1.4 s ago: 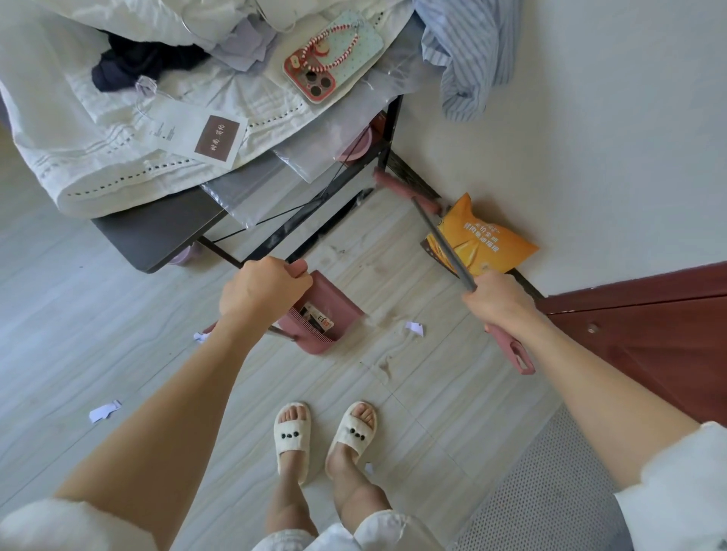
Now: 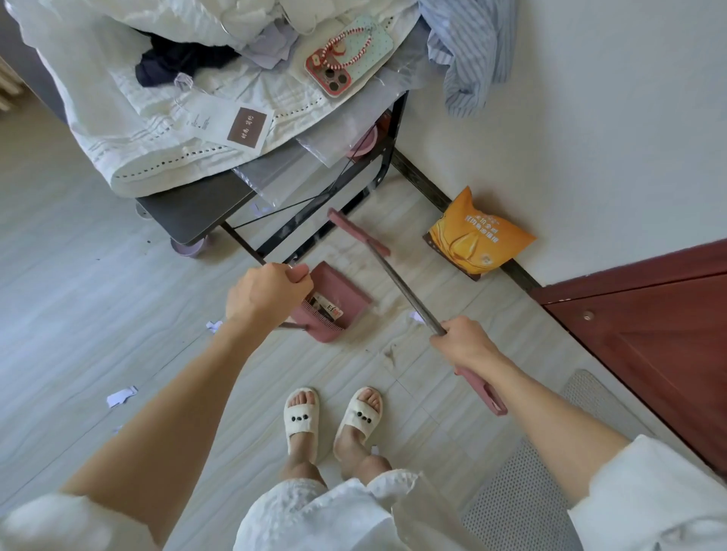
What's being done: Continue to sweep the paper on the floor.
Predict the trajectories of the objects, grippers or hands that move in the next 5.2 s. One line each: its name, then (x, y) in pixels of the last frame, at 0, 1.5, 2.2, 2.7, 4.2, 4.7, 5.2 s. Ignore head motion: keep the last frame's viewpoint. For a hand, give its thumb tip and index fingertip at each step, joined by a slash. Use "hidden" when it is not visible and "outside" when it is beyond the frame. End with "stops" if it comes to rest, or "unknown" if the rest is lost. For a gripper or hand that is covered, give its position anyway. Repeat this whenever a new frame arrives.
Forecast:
pink broom with metal pole: (406, 291) (399, 311) (353, 392) (364, 370) (367, 437) (320, 498) (282, 529)
pink long-handled dustpan: (328, 303) (296, 339) (238, 412) (206, 435) (228, 434) (223, 439) (215, 464)
crumpled white paper scrap: (416, 318) (416, 318) (416, 318) (416, 318) hidden (294, 381) hidden
left hand: (302, 265)/(289, 296) (258, 305)/(240, 334) (200, 370)/(173, 404) (183, 392)/(152, 426) (190, 393)/(180, 420) (189, 394)/(182, 413) (188, 415)/(175, 430)
right hand: (437, 337)/(434, 341) (438, 350)/(440, 354) (383, 442)/(394, 436) (373, 419)/(383, 415) (373, 503)/(383, 497) outside outside

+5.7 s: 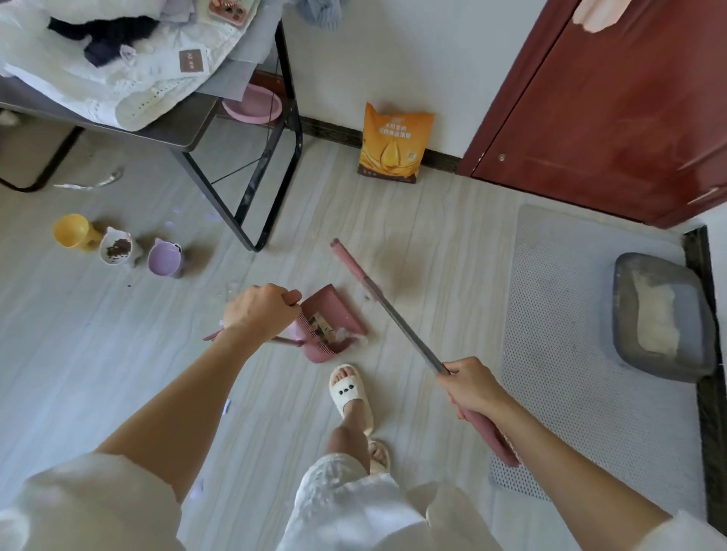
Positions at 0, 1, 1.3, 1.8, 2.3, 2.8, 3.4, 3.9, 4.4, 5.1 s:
pink broom with metal pole: (409, 333) (419, 435) (451, 443) (382, 458) (398, 453) (361, 454) (361, 435) (331, 466) (339, 443) (332, 421)
pink long-handled dustpan: (326, 325) (332, 412) (330, 415) (323, 427) (303, 424) (294, 421) (284, 415) (272, 423) (267, 406) (264, 384)
left hand: (288, 295)/(284, 315) (297, 372)/(291, 395) (308, 377)/(302, 396) (312, 379)/(302, 402) (275, 389)/(269, 414) (272, 385)/(268, 409) (250, 379)/(246, 401) (244, 376)/(240, 404) (223, 363)/(229, 369) (216, 369)/(220, 381)
right hand: (443, 380)/(444, 391) (455, 497)/(450, 513) (469, 494)/(468, 506) (426, 518)/(422, 535) (429, 516)/(423, 530) (400, 521)/(397, 542) (398, 505)/(392, 525) (372, 520)/(365, 537) (369, 476)/(369, 485) (363, 443)/(356, 458)

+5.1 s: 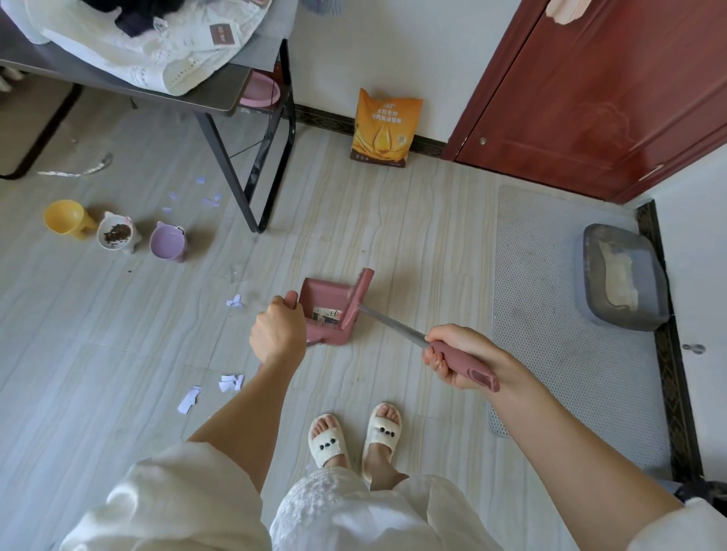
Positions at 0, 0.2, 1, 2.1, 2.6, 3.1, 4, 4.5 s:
pink broom with metal pole: (398, 326) (392, 328) (400, 326) (393, 290) (377, 259) (377, 201) (269, 242) (180, 338)
pink long-handled dustpan: (325, 312) (327, 320) (340, 322) (308, 280) (289, 274) (290, 221) (181, 264) (34, 392)
small crumpled paper scrap: (234, 301) (234, 301) (234, 301) (234, 301) hidden hidden hidden (218, 331)
left hand: (285, 298)/(283, 313) (312, 289)/(304, 307) (328, 264)/(319, 281) (281, 251)/(279, 267) (261, 241)/(259, 262) (262, 172)/(260, 192) (130, 265)/(106, 282) outside
right hand: (424, 342)/(423, 350) (419, 345)/(417, 353) (428, 342)/(430, 350) (428, 308)/(426, 317) (409, 285)/(405, 294) (402, 217)/(399, 225) (293, 256)/(297, 260) (210, 347)/(216, 349)

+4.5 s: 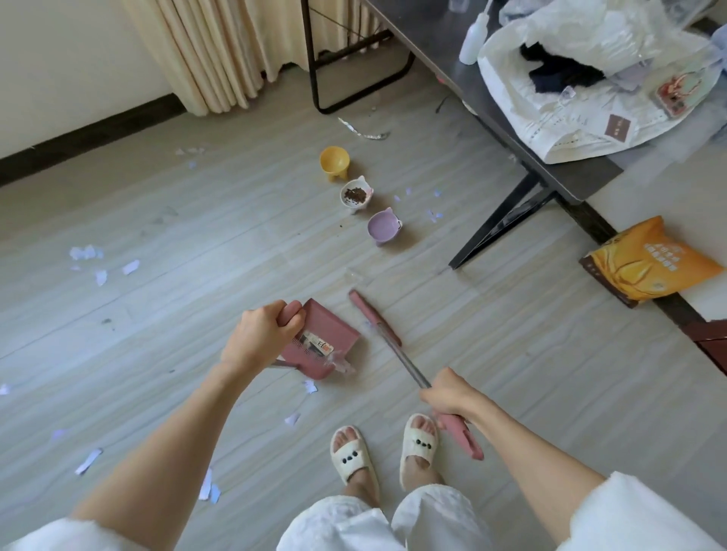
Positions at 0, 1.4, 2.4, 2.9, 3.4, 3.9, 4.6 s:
pink broom with metal pole: (408, 364) (443, 163) (424, 154) (453, 178) (461, 185) (456, 178) (438, 193)
pink long-handled dustpan: (319, 341) (311, 236) (322, 215) stops
left hand: (295, 310)/(271, 327) (290, 136)/(283, 155) (336, 105)/(341, 91) (394, 161)/(394, 153) (402, 180)/(402, 171) (404, 174)/(404, 165) (383, 179)/(382, 168)
right hand: (427, 394)/(429, 399) (457, 188)/(453, 191) (426, 180)/(422, 187) (445, 202)/(448, 207) (453, 206)/(457, 209) (451, 202)/(452, 205) (442, 228)/(447, 229)

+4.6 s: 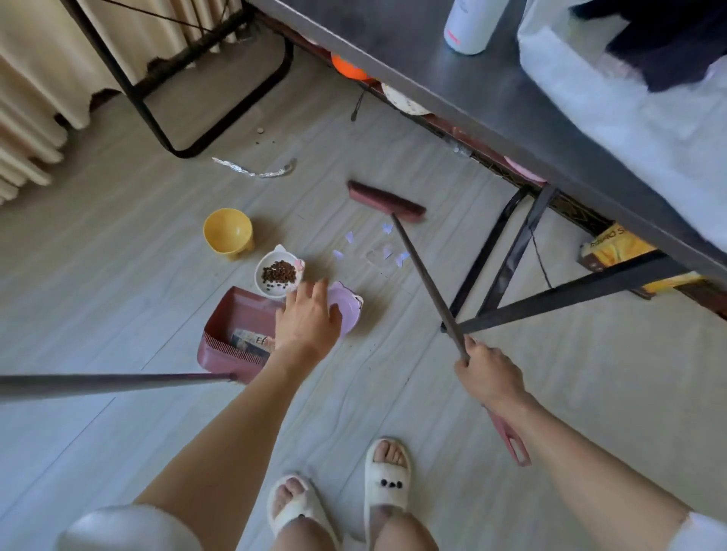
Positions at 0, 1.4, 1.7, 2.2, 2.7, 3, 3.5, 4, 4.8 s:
pink broom with metal pole: (429, 284) (316, 202) (393, 263) (495, 442) (574, 455) (540, 405) (564, 549) (516, 320) (517, 411)
twisted silver foil strip: (254, 174) (271, 176) (320, 214) (407, 333) (457, 397) (457, 397) (456, 480) (431, 456) (431, 456)
left hand: (332, 304)/(320, 277) (261, 290)/(246, 266) (301, 311)/(286, 284) (355, 412)/(348, 361) (400, 446)/(395, 401) (373, 426)/(370, 418) (382, 442)/(378, 425) (305, 371)/(312, 341) (176, 356)/(178, 284)
right hand: (466, 355)/(468, 346) (374, 245)/(370, 239) (463, 325)/(455, 308) outside outside (601, 514)/(584, 505) outside (582, 408)/(567, 418) (623, 526)/(601, 513)

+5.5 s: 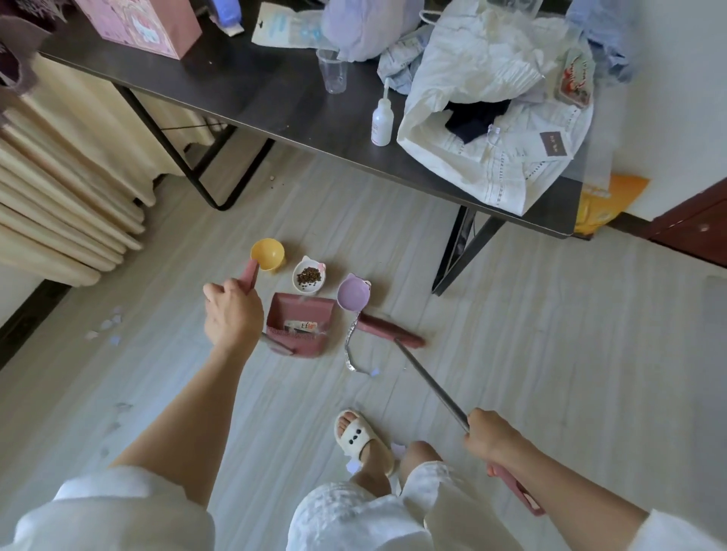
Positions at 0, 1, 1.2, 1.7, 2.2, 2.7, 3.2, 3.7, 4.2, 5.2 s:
pink broom with metal pole: (433, 384) (428, 489) (415, 462) (279, 491) (308, 513) outside outside outside outside outside
pink long-handled dustpan: (299, 324) (294, 411) (279, 416) (256, 410) (270, 411) (290, 459) (287, 462) (283, 462) (274, 466) (293, 488)
twisted silver foil strip: (349, 349) (337, 432) (337, 432) (291, 440) (251, 463) (258, 532) (232, 541) outside (226, 537) hidden
folded white paper scrap: (398, 450) (398, 450) (398, 450) (398, 450) (398, 450) (398, 450) (322, 489) outside stops
oblong white paper scrap: (353, 466) (353, 466) (353, 466) (353, 466) (353, 466) (353, 466) (339, 453) (324, 440) (312, 444) (318, 447)
left hand: (245, 290)/(234, 293) (242, 436)/(232, 433) (213, 435)/(206, 429) (192, 416)/(163, 427) (202, 428)/(174, 434) (235, 459)/(212, 450) (242, 471)/(220, 458) (227, 481)/(198, 474) (209, 500)/(182, 489) (240, 543)/(218, 522)
right hand: (471, 428)/(471, 427) outside (434, 525)/(432, 525) outside outside outside outside outside outside outside

